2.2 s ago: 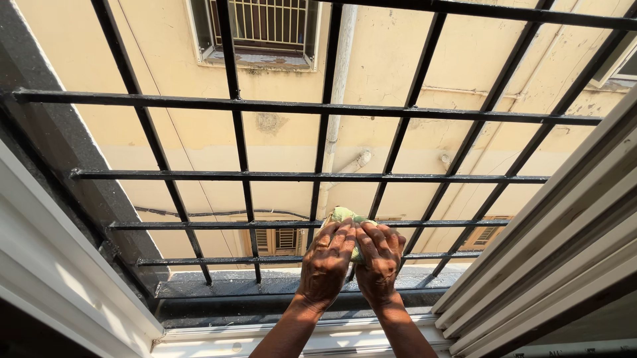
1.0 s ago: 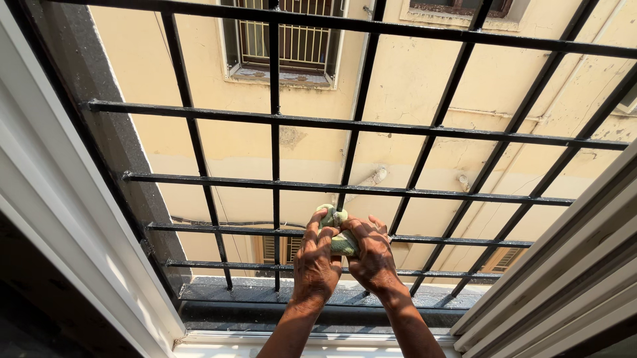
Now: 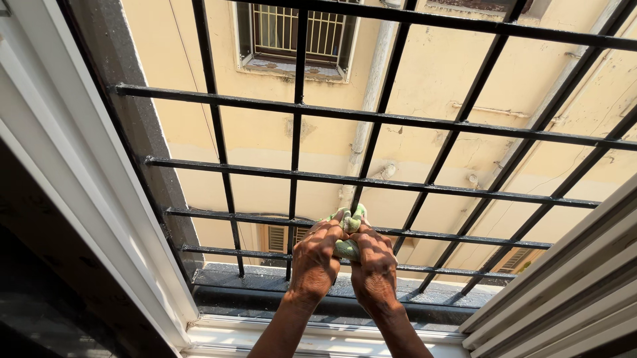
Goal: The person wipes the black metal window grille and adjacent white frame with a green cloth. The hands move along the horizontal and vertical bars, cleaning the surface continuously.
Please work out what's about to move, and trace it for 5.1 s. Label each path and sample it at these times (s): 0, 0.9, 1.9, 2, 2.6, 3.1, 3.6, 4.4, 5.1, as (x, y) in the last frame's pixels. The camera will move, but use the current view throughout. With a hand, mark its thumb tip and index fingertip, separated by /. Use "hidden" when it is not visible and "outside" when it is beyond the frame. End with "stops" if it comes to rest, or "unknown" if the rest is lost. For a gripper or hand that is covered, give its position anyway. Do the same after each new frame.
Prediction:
green cloth: (348, 233) (291, 209) (296, 221) (296, 224) (235, 213) (222, 210) (195, 218) (285, 236) (290, 241)
left hand: (332, 248)/(341, 235) (284, 227)/(287, 215) (289, 232)/(290, 221) (288, 234)/(290, 224) (245, 235)/(219, 209) (230, 230)/(219, 210) (231, 232)/(180, 227) (290, 271)/(284, 246) (286, 262)/(283, 233)
right hand: (348, 249)/(353, 237) (300, 227)/(296, 213) (295, 241)/(302, 227) (295, 243)/(302, 230) (240, 232)/(244, 221) (239, 229)/(234, 216) (199, 234)/(191, 222) (309, 265)/(297, 256) (293, 265)/(292, 251)

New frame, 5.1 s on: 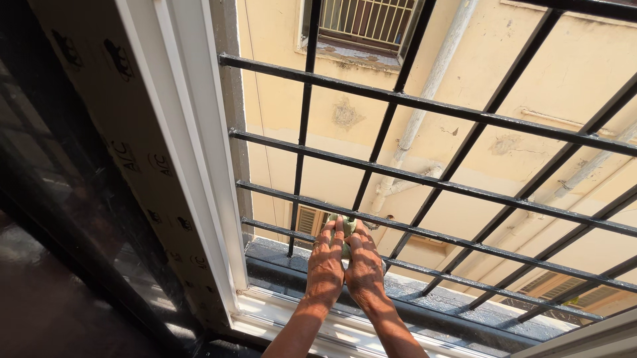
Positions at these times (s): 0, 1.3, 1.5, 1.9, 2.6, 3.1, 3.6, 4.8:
green cloth: (346, 231) (345, 238) (338, 243) (296, 218) (293, 227) (314, 224) (329, 243) (403, 263)
left hand: (339, 251)/(341, 221) (342, 265)/(342, 234) (337, 268)/(334, 244) (299, 238)/(285, 209) (297, 253)/(291, 228) (309, 247)/(315, 220) (336, 275)/(335, 254) (399, 285)/(402, 260)
right hand: (346, 254)/(347, 241) (353, 262)/(352, 245) (346, 272)/(344, 255) (303, 235)/(302, 222) (304, 251)/(298, 229) (322, 251)/(320, 227) (352, 281)/(344, 259) (425, 278)/(414, 261)

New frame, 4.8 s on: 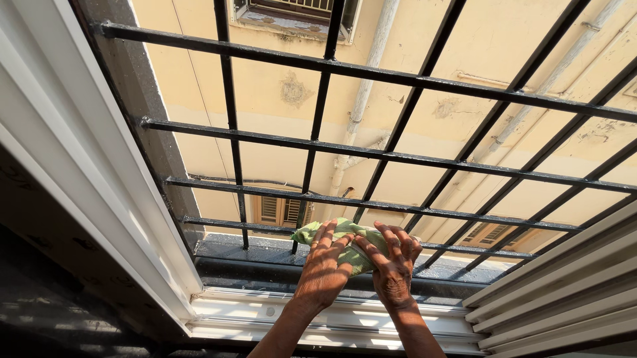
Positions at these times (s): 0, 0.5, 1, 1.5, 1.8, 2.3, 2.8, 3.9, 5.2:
green cloth: (348, 243) (358, 243) (350, 241) (358, 223) (355, 222) (357, 213) (362, 224) (362, 226) (422, 232)
left hand: (346, 265)/(347, 239) (345, 251)/(346, 216) (344, 249)/(344, 225) (361, 232)/(350, 215) (346, 211)/(342, 191) (366, 226)/(349, 206) (367, 226)/(365, 221) (353, 234)/(352, 217) (421, 249)/(413, 224)
right hand: (370, 253)/(358, 239) (354, 266)/(362, 237) (369, 253)/(372, 239) (362, 236)/(372, 223) (359, 226)/(365, 208) (362, 229)/(364, 212) (362, 237)/(368, 223) (370, 236)/(370, 225) (429, 250)/(440, 238)

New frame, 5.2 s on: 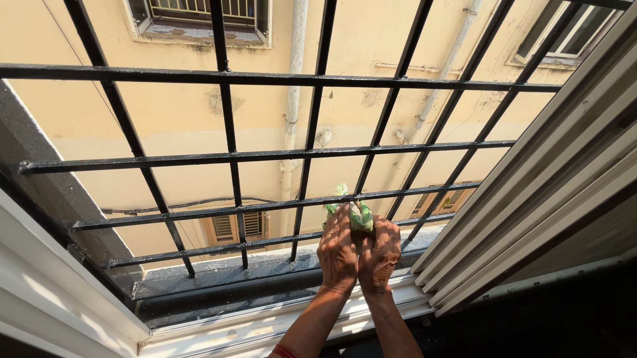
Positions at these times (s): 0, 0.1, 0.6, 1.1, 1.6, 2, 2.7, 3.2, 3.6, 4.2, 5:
green cloth: (356, 216) (355, 208) (354, 229) (360, 216) (360, 229) (391, 239) (402, 221) (401, 227) (399, 228) (437, 174) (423, 175)
left hand: (359, 231)/(348, 210) (356, 227)/(346, 206) (348, 237)/(350, 220) (356, 229)/(354, 213) (348, 244)/(356, 222) (392, 257)/(397, 236) (398, 231)/(400, 217) (386, 241)/(391, 223) (387, 244)/(393, 226) (423, 193)/(418, 169) (416, 185)/(421, 165)
right hand: (366, 231)/(373, 218) (358, 222)/(370, 207) (365, 245)/(364, 229) (365, 229)/(367, 207) (368, 241)/(368, 230) (401, 259)/(404, 249) (410, 238)/(408, 221) (407, 245)/(408, 232) (403, 248)/(401, 234) (424, 192)/(435, 182) (421, 186)/(425, 176)

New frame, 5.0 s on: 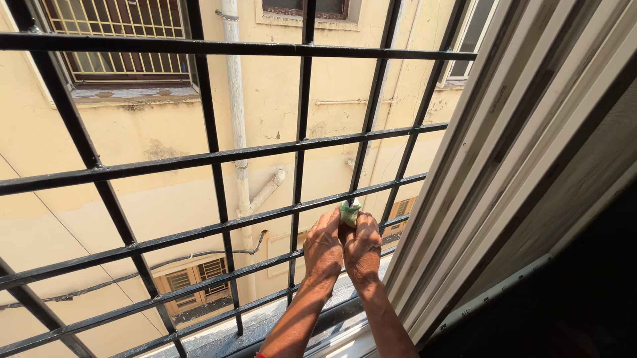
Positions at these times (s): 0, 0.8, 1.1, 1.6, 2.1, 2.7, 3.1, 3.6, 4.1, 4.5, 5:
green cloth: (349, 215) (351, 204) (348, 213) (340, 238) (304, 229) (300, 225) (296, 231) (286, 244) (239, 271) (237, 243) (231, 243)
left hand: (344, 226)/(345, 206) (341, 217)/(340, 194) (345, 229)/(343, 208) (342, 253)/(346, 229) (302, 253)/(290, 227) (289, 239)/(290, 218) (288, 244)/(290, 224) (292, 264)/(293, 245) (229, 299)/(234, 270) (234, 264)/(222, 241) (208, 261)/(208, 237)
right hand: (350, 225)/(353, 215) (353, 214)/(357, 201) (352, 227)/(352, 215) (355, 255)/(353, 245) (317, 246)/(320, 227) (305, 231)/(299, 214) (306, 242)/(302, 225) (300, 259)/(302, 241) (243, 280)/(244, 265) (242, 259)/(244, 243) (239, 247)/(237, 226)

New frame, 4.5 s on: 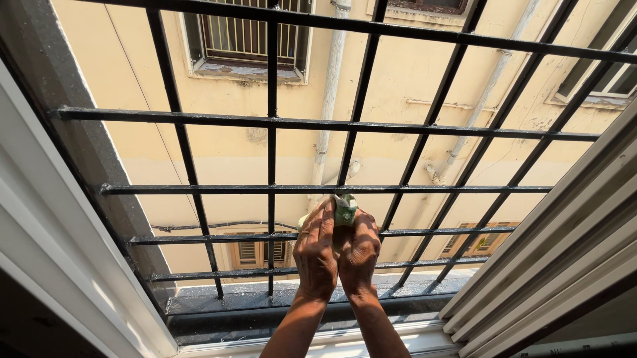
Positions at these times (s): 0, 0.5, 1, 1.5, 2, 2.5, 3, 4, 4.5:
green cloth: (341, 212) (333, 212) (334, 216) (333, 224) (314, 233) (306, 241) (304, 247) (275, 207) (276, 219)
left hand: (336, 229)/(331, 206) (311, 222)/(315, 201) (322, 224)/(327, 204) (329, 237)/(324, 212) (308, 249)/(313, 230) (299, 264)/(299, 240) (297, 283)/(299, 247) (266, 206)/(263, 192) (269, 211)/(269, 202)
right hand: (342, 227)/(346, 213) (339, 217)/(340, 198) (340, 229)/(341, 210) (329, 236)/(339, 219) (316, 246)/(322, 235) (316, 249)/(310, 235) (313, 249)/(311, 231) (281, 224)/(280, 205) (280, 233)/(276, 193)

